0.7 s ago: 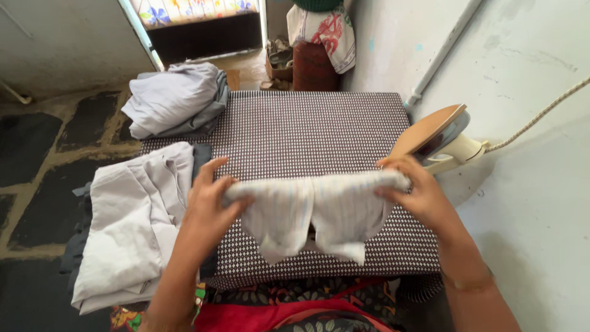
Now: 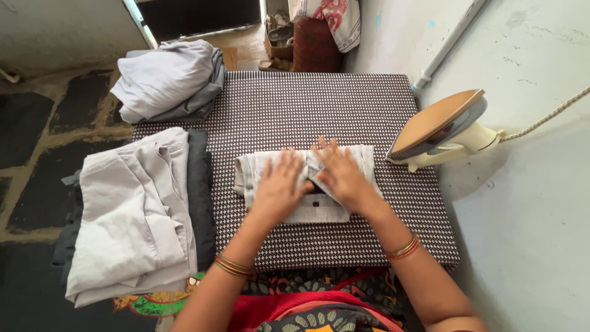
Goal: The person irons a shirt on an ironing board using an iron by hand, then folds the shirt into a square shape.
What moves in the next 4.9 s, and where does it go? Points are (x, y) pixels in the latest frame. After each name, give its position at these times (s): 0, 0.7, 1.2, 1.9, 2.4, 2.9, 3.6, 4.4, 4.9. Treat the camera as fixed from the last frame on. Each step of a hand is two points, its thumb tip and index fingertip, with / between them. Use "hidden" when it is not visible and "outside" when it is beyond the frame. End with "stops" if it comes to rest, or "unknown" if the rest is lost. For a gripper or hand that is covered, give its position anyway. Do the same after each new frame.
pale checked collared shirt: (307, 181) (309, 181) (312, 176) (310, 175) (311, 180) (308, 180) (306, 176) (314, 150) (306, 172)
left hand: (312, 184)/(300, 155) (256, 171)/(241, 158) (251, 170)/(244, 162) (264, 177)/(258, 171) (321, 205)/(312, 174) (317, 206)/(307, 178) (321, 218)/(319, 169) (294, 138)/(296, 133) (280, 156)/(261, 133)
right hand: (321, 173)/(318, 145) (370, 171)/(378, 154) (363, 160)/(360, 153) (361, 176)/(362, 173) (320, 186)/(315, 163) (304, 177)/(309, 148) (384, 188)/(382, 173) (408, 196)/(394, 187) (441, 171)/(455, 159)

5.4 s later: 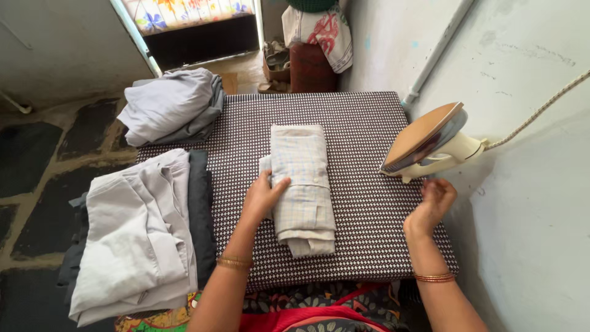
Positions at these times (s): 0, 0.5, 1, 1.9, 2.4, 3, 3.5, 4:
pale checked collared shirt: (301, 188) (329, 187) (336, 189) (312, 199) (299, 193) (296, 190) (303, 194) (297, 129)
left hand: (287, 180)/(268, 171) (338, 170)/(327, 151) (294, 185)/(274, 175) (309, 194)/(292, 185) (259, 177)/(254, 169) (296, 171)/(293, 151) (268, 179)/(247, 180) (251, 128)/(249, 116)
right hand: (433, 184)/(439, 181) (415, 177)/(394, 173) (378, 194)/(388, 176) (324, 192)/(321, 187) (356, 193)/(352, 189) (302, 221)/(307, 188) (346, 185)/(356, 173) (340, 130)/(342, 109)

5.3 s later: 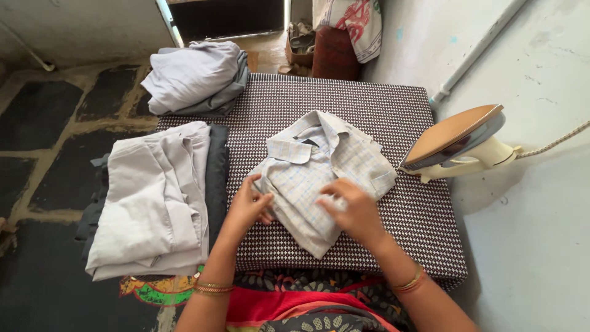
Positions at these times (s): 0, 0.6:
left hand: (271, 195)/(261, 178) (271, 165)/(274, 157)

